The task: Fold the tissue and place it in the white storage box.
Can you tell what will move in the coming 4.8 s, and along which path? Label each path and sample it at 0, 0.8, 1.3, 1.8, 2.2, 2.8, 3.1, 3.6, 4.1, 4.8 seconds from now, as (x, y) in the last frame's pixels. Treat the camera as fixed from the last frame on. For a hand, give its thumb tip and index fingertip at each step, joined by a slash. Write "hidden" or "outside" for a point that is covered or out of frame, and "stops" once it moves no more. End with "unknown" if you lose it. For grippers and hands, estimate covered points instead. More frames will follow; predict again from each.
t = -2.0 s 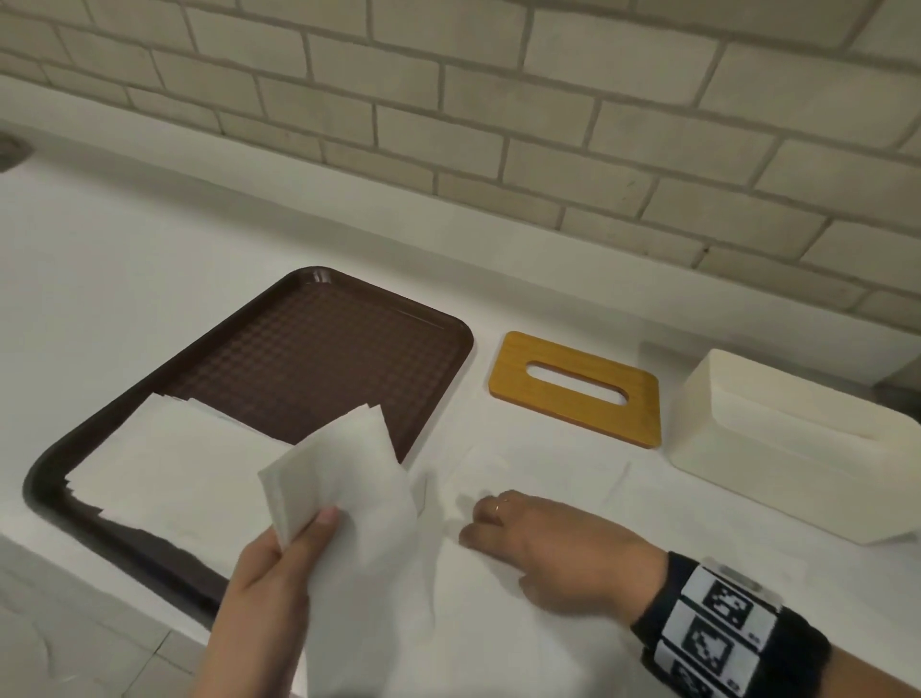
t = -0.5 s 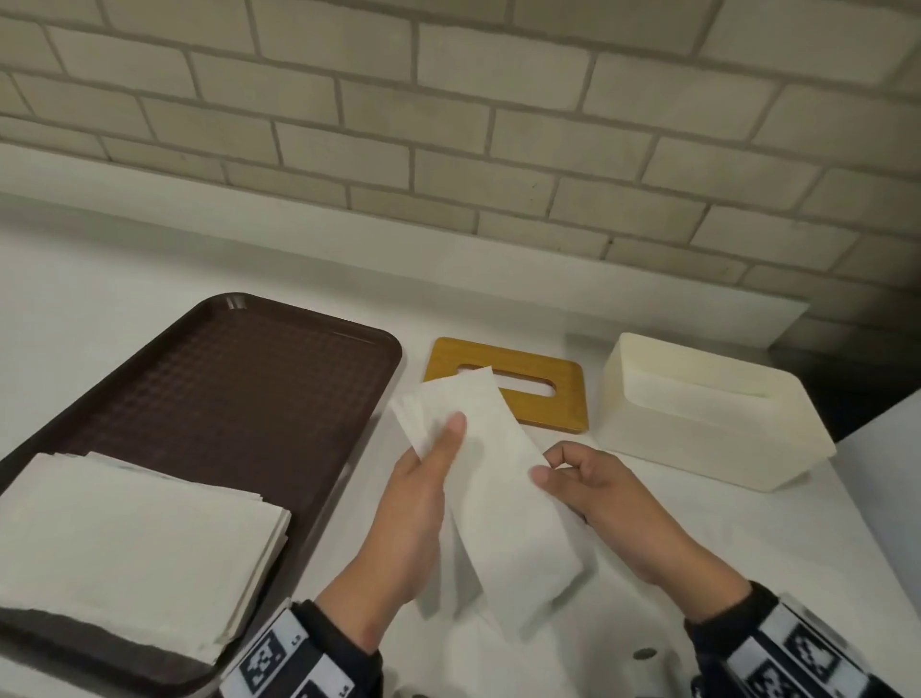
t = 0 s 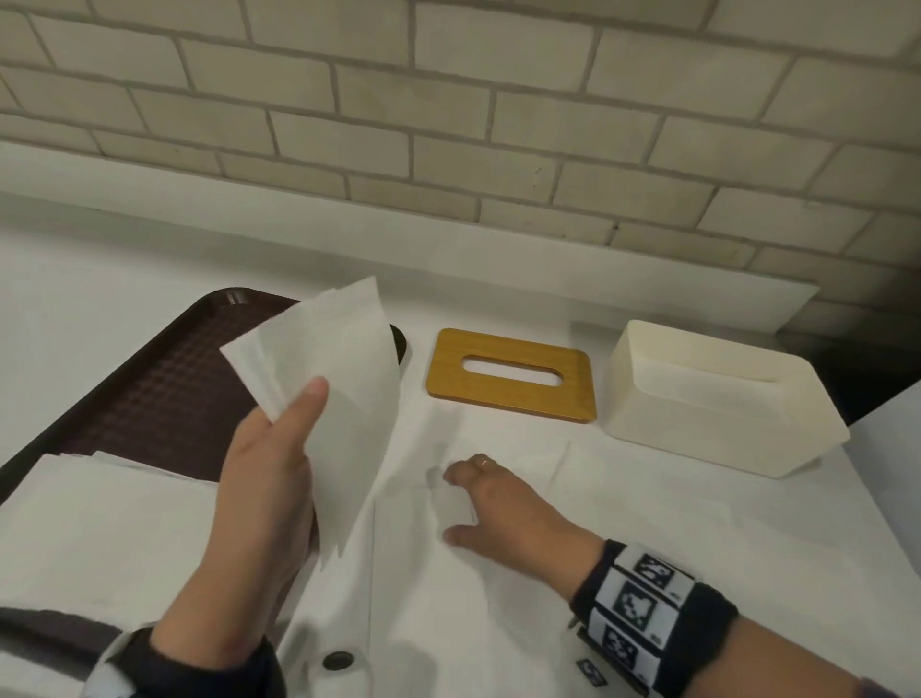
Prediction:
stack of white folded tissues: (331, 396) (355, 359) (585, 461) (552, 439) (528, 373) (528, 393) (525, 379) (639, 335) (738, 381) (726, 393)
left hand: (323, 377)/(349, 369) (345, 349)/(365, 341) (531, 369)/(561, 374) (549, 377)/(556, 362) (511, 359)/(500, 331) (510, 368)/(513, 348) (521, 369)/(514, 345) (586, 320)/(569, 300) (667, 366)/(676, 329) (683, 361)/(690, 349)
right hand: (442, 522)/(442, 463) (611, 436)/(605, 427) (608, 352)/(602, 349) (577, 348)/(588, 332) (560, 353)/(551, 333) (549, 369)/(535, 344) (553, 347)/(522, 334) (709, 373)/(715, 348) (802, 380)/(814, 358) (762, 387)/(743, 359)

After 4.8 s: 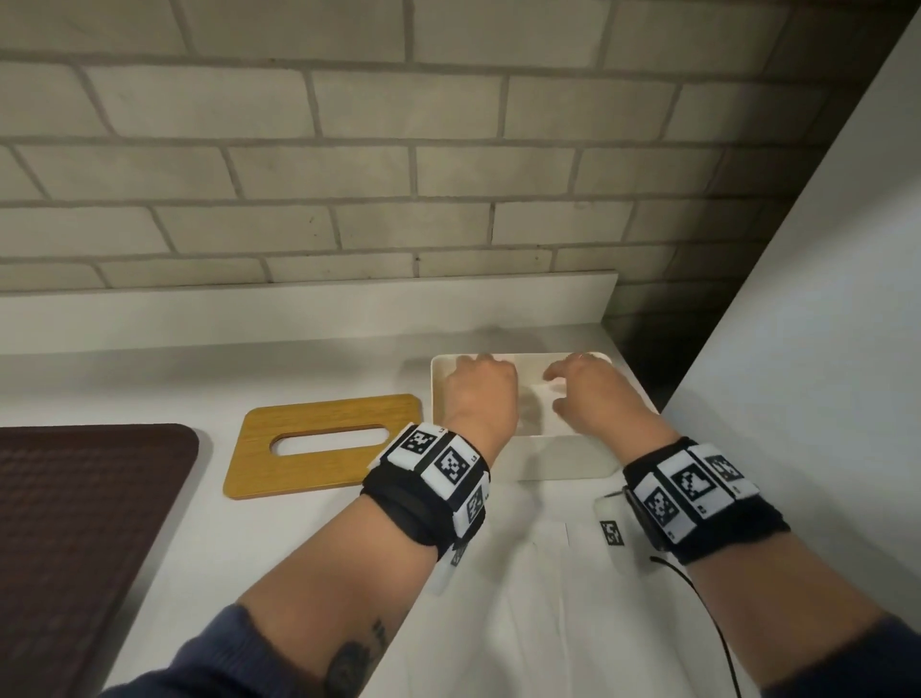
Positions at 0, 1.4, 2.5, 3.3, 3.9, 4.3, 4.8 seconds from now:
stack of white folded tissues: (535, 410) (430, 499) stops
stack of white folded tissues: hidden (471, 641) (366, 588) (312, 614) (435, 602) (339, 602) (301, 605)
left hand: (486, 391)/(496, 372) (370, 554)/(381, 517) (329, 568)/(341, 531) (253, 592)/(284, 569) (372, 535)/(423, 536) (286, 566)/(308, 563) (245, 579)/(279, 566)
right hand: (567, 395)/(549, 369) (464, 585)/(490, 519) (456, 525)/(460, 514) (479, 594)/(443, 538) (384, 522)/(380, 506) (427, 468)/(433, 444) (486, 569)/(488, 518)

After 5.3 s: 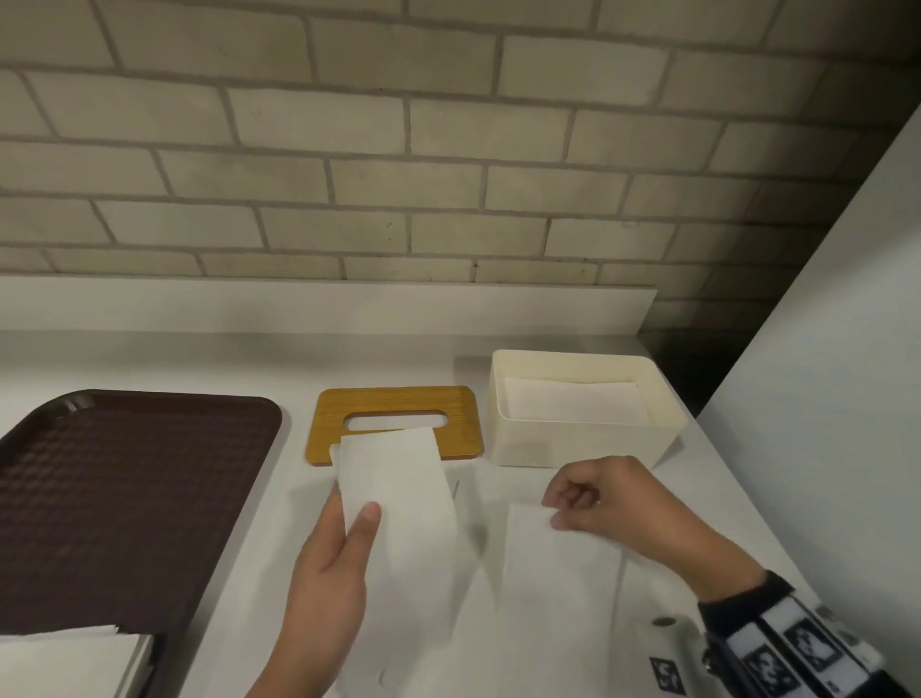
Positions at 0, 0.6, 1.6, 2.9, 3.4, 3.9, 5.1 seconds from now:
stack of white folded tissues: (400, 540) (525, 542) (510, 443) (589, 361) (591, 395) (572, 399) (573, 398)
left hand: (374, 492)/(363, 443) (493, 494)/(525, 487) (497, 427)/(423, 363) (515, 363)/(499, 335) (527, 375)/(541, 337) (555, 404)/(540, 401) (566, 577)/(525, 494)
right hand: (548, 523)/(543, 510) (544, 480)/(549, 471) (531, 435)/(523, 408) (643, 350)/(663, 322) (623, 373)/(629, 329) (565, 405)/(560, 412) (556, 544)/(552, 536)

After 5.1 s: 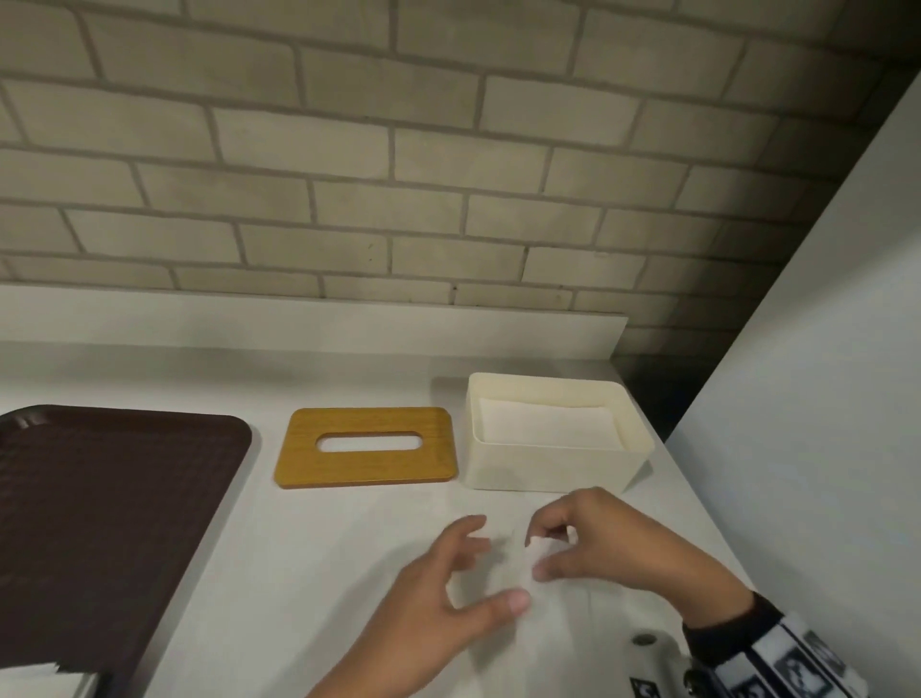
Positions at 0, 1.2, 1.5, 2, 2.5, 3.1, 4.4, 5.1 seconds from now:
stack of white folded tissues: (540, 612) (315, 549) (417, 550) (280, 549) (297, 558) (298, 564) (453, 542) (440, 518)
left hand: (536, 606)/(497, 520) (309, 483)/(312, 475) (386, 502)/(393, 498) (288, 520)/(295, 529) (302, 512)/(318, 537) (281, 532)/(301, 536) (418, 494)/(435, 498) (404, 437)/(430, 444)
right hand: (527, 572)/(523, 563) (451, 548)/(442, 533) (407, 463)/(409, 458) (435, 534)/(430, 512) (444, 576)/(432, 556) (440, 574)/(427, 530) (469, 482)/(500, 477) (481, 476)/(451, 456)

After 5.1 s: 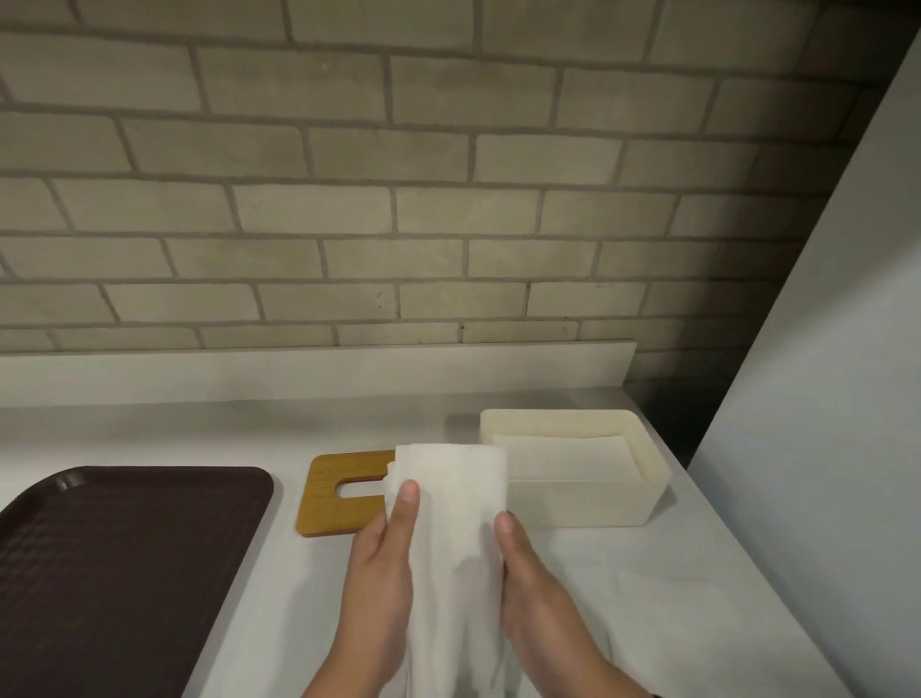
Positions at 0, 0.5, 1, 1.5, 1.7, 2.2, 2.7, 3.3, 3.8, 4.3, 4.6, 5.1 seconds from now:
stack of white folded tissues: (453, 561) (477, 529) (469, 522) (475, 506) (472, 500) (559, 452) (572, 456) (569, 470) (569, 457) stops
stack of white folded tissues: hidden hidden hidden hidden hidden hidden hidden hidden (664, 617) (671, 689) (641, 649) (435, 589)
left hand: (415, 482)/(441, 487) (434, 511)/(437, 489) (452, 494)/(444, 470) (486, 501)/(453, 455) (473, 495)/(466, 476) (481, 446)/(462, 417) (506, 448)/(521, 420) (530, 466)/(529, 454) (543, 474)/(550, 447) (515, 572)/(512, 532) (644, 628)/(616, 569) (418, 555)/(434, 552)
right hand: (492, 517)/(464, 497) (498, 500)/(492, 471) (486, 495)/(476, 474) (489, 489)/(485, 469) (476, 504)/(476, 469) (613, 436)/(632, 396) (610, 436)/(612, 402) (592, 481)/(559, 455) (645, 524)/(643, 512) (651, 644)/(624, 595) (634, 559)/(631, 549) (577, 596)/(561, 540)

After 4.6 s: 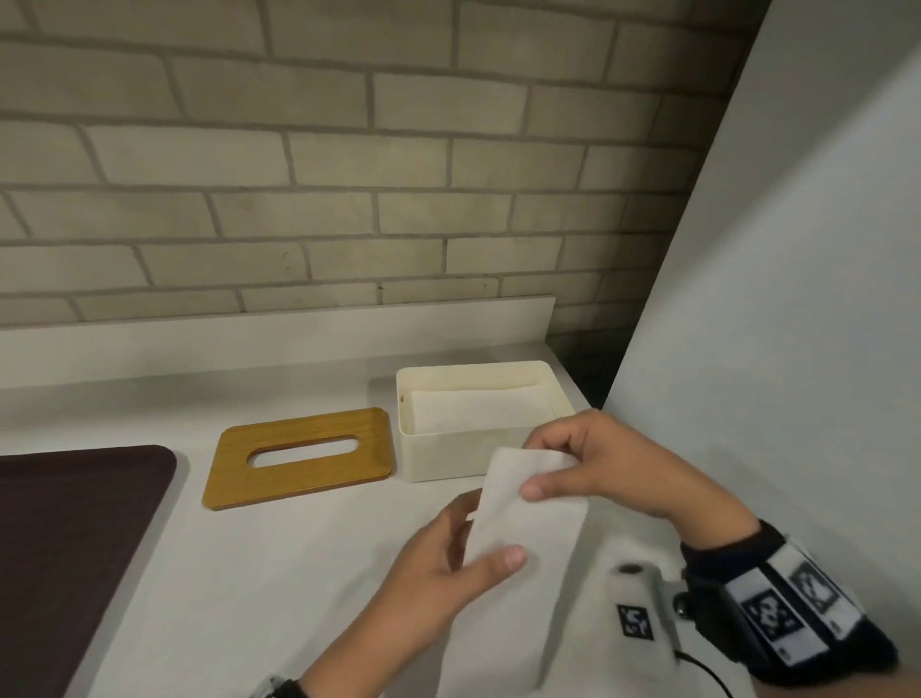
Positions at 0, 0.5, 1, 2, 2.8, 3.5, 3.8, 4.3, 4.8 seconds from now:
stack of white folded tissues: (515, 568) (324, 540) (357, 521) (389, 533) (411, 539) (408, 542) (447, 523) (453, 484) (453, 471)
left hand: (525, 552)/(509, 503) (315, 511)/(330, 507) (349, 489)/(364, 472) (373, 483)/(386, 480) (398, 494)/(410, 497) (397, 496)/(413, 493) (455, 476)/(468, 484) (443, 457)/(456, 448) (443, 423)/(443, 407)
right hand: (518, 491)/(518, 482) (489, 535)/(476, 486) (470, 511)/(469, 499) (569, 548)/(558, 502) (557, 537)/(547, 527) (545, 526)/(533, 532) (514, 465)/(505, 452) (485, 412)/(497, 391) (483, 431)/(476, 412)

